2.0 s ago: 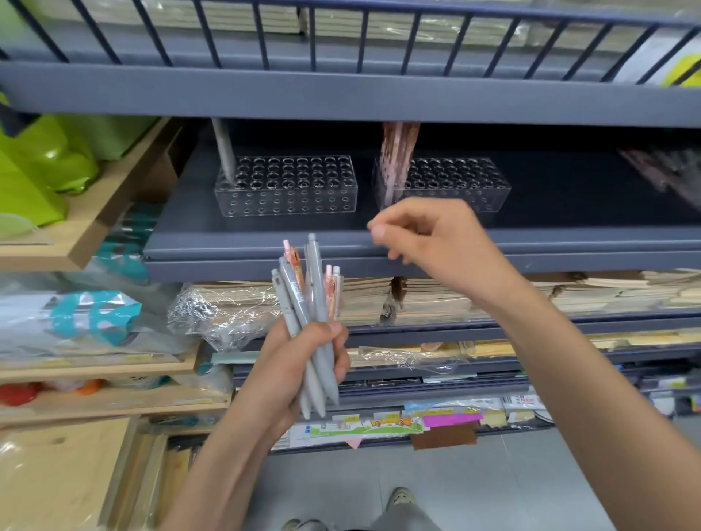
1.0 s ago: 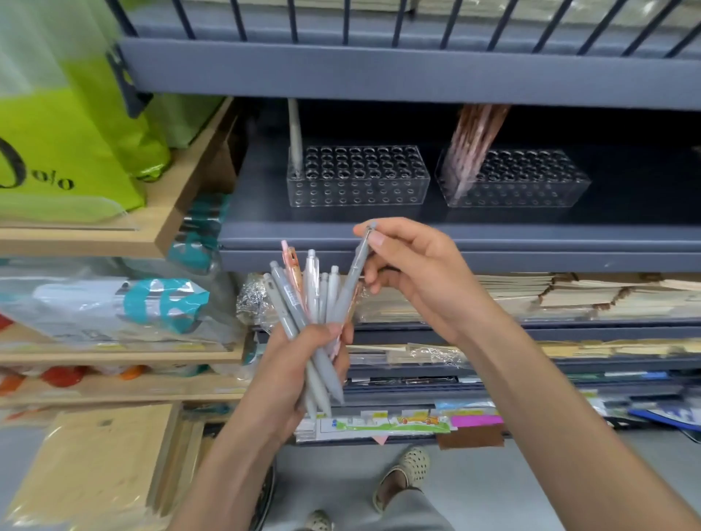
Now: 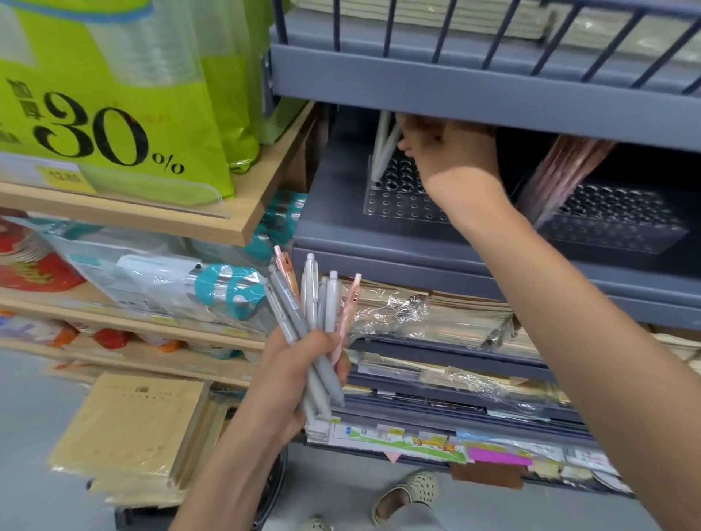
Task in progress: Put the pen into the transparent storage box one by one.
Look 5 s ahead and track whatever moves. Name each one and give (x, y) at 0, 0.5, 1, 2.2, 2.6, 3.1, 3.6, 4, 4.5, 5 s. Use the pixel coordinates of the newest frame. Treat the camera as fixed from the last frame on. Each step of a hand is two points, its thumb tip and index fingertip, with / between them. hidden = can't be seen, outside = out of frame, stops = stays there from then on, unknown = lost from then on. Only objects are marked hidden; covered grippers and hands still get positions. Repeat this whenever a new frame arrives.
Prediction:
bunch of grey, white and pink pens: (309, 326) (307, 333) (319, 332) (415, 331) (413, 331) (405, 341) (393, 353) (353, 366) (344, 366) (314, 355)
pink pen: (346, 317) (353, 326) (365, 330) (642, 185) (588, 184) (589, 188) (592, 183) stops
white pen: hidden hidden hidden (442, 319) (439, 321) (430, 332) (426, 354) (419, 330) (408, 308) (412, 153)
pink pen: (290, 282) (286, 286) (303, 282) (402, 282) (401, 282) (395, 288) (387, 298) (351, 311) (343, 310) (305, 309)
left hand: (342, 341)/(337, 329) (342, 343)/(339, 319) (358, 339)/(352, 328) (445, 336)/(452, 320) (456, 339)/(452, 319) (441, 357)/(439, 334) (430, 369)/(431, 353) (392, 376)/(396, 367) (384, 381)/(381, 362) (338, 362)/(341, 340)
right hand: (400, 109)/(401, 126) (388, 112)/(391, 137) (374, 291)/(379, 301) (667, 179)/(670, 168) (607, 183)/(593, 182) (618, 187)/(606, 172) (427, 327)/(429, 321) (448, 278)/(446, 281) (411, 299)/(412, 296) (427, 141)/(427, 144)

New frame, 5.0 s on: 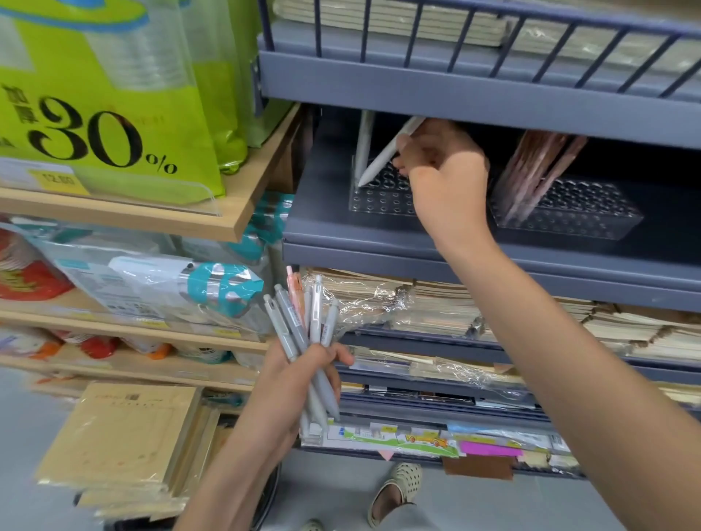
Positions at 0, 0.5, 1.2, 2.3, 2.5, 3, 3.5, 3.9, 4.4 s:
bunch of grey, white and pink pens: (306, 344) (286, 341) (273, 341) (340, 327) (333, 328) (309, 336) (307, 343) (328, 345) (327, 345)
white pen: (391, 150) (364, 154) stops
grey pen: (328, 334) (313, 331) (304, 331) (399, 273) (437, 187) (388, 139) (382, 141) stops
white pen: hidden hidden hidden (352, 298) (346, 302) (330, 308) (342, 317) (367, 323) (379, 285)
pink pen: (296, 300) (277, 298) (263, 300) (334, 277) (331, 279) (309, 291) (304, 294) (317, 287) (318, 289)
left hand: (329, 349)/(331, 329) (314, 338)/(317, 325) (306, 339)/(303, 330) (384, 320)/(376, 319) (362, 311)/(355, 307) (329, 323)/(330, 325) (338, 327)/(328, 328) (361, 330)/(350, 329) (354, 322)/(349, 326)
right hand: (404, 139)/(404, 142) (368, 137)/(369, 138) (373, 156)/(371, 155) (398, 278)/(394, 274) (436, 195)/(429, 188) (402, 120)/(393, 137) (397, 123)/(396, 141) (365, 291)/(370, 296) (371, 288)/(369, 288)

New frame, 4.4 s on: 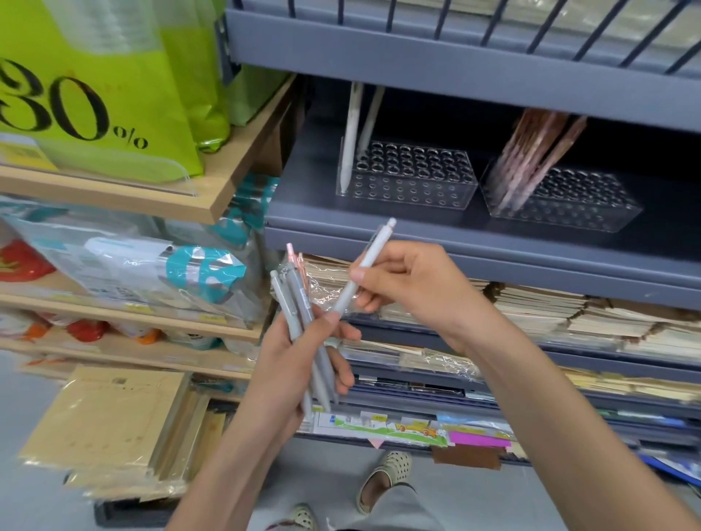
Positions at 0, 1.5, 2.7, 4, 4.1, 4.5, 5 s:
bunch of grey, white and pink pens: (306, 334) (268, 340) (284, 341) (281, 339) (286, 338) (300, 338) (340, 320)
white pen: (360, 273) (354, 131) (354, 131) (354, 131) (354, 131) (354, 131) hidden
grey pen: (308, 323) (299, 326) (403, 126) (377, 128) stops
pink pen: (298, 276) (279, 297) (302, 308) (313, 307) (318, 307) (355, 273) (615, 198)
white pen: hidden hidden hidden (294, 318) (300, 316) (315, 317) (354, 303)
grey pen: hidden hidden hidden (282, 341) (289, 340) (304, 344) (344, 328)
white pen: hidden (253, 337) (270, 338) (263, 333) (268, 332) (285, 332) (328, 316)
left hand: (334, 310)/(330, 315) (295, 316)/(302, 320) (302, 317)/(317, 321) (304, 314)/(320, 327) (314, 315)/(325, 324) (328, 316)/(339, 335) (358, 303)/(376, 309)
right hand: (353, 276)/(351, 276) (357, 190)/(355, 199) (421, 133)/(416, 119) (348, 230)/(348, 242) (330, 266)/(331, 271) (359, 258)/(360, 260) (595, 197)/(599, 192)

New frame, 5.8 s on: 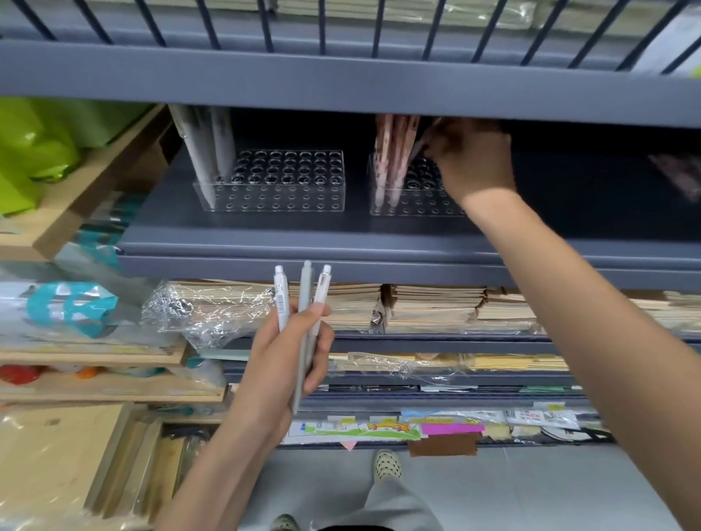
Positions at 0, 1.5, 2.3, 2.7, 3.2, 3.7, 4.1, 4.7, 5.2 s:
bunch of grey, white and pink pens: (301, 323) (205, 349) (133, 344) (114, 346) (94, 358) (83, 373) (81, 379) hidden hidden
white pen: (317, 315) (235, 327) (231, 142) (219, 147) (221, 153) (217, 153) (206, 154) stops
grey pen: (301, 334) (199, 357) (126, 349) (107, 352) (86, 366) (75, 379) (82, 377) (180, 321) (269, 140)
white pen: (284, 317) (198, 345) (124, 345) (106, 350) (84, 362) (73, 374) (65, 380) (141, 367) (160, 350)
left hand: (320, 302)/(328, 313) (209, 337)/(246, 338) (140, 328)/(167, 331) (119, 333)/(149, 336) (101, 345)/(129, 347) (90, 355)/(117, 355) (90, 367)/(96, 372) (163, 347)/(181, 360) (149, 323)/(177, 325)
right hand: (447, 135)/(428, 144) (255, 275)/(253, 281) (243, 140)/(240, 137) (222, 128)/(237, 131) (224, 145)/(235, 153) (220, 144)/(236, 147) (183, 253)/(176, 266) (209, 287)/(210, 297) (281, 148)/(275, 142)

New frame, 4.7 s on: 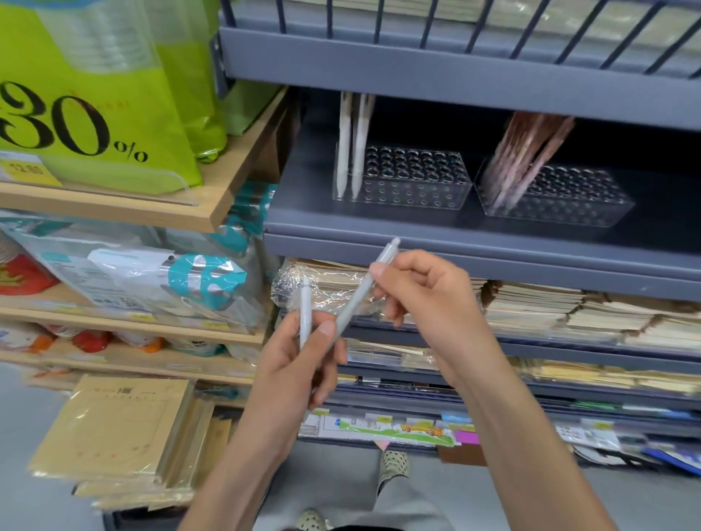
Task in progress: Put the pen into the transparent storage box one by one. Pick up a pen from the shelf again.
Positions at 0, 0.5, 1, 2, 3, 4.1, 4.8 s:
grey pen: (361, 293) (445, 139) (379, 132) (375, 137) stops
white pen: (306, 334) (307, 322) (288, 323) (345, 283) (391, 123) hidden hidden
left hand: (330, 318)/(333, 332) (298, 297)/(321, 300) (286, 308)/(307, 302) (316, 321)/(318, 304) (329, 226)/(327, 206) (330, 227)/(328, 209) (304, 403)/(319, 410)
right hand: (374, 266)/(372, 276) (439, 146)/(439, 139) (393, 123)/(393, 115) (364, 260)/(357, 264) (399, 96)/(406, 98) (406, 114)/(389, 111) (484, 416)/(475, 417)

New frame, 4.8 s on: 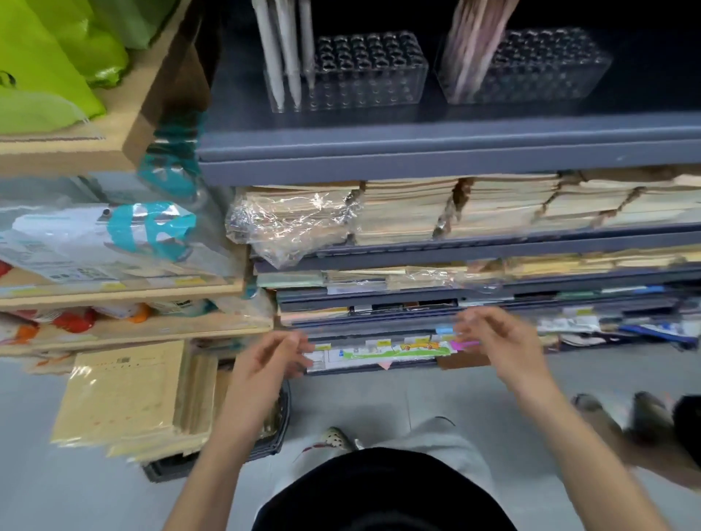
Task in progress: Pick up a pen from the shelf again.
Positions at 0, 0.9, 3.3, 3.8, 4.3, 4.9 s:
left hand: (289, 336)/(305, 340) (490, 427)/(502, 433) unknown
right hand: (468, 318)/(459, 321) (700, 488)/(700, 489) unknown

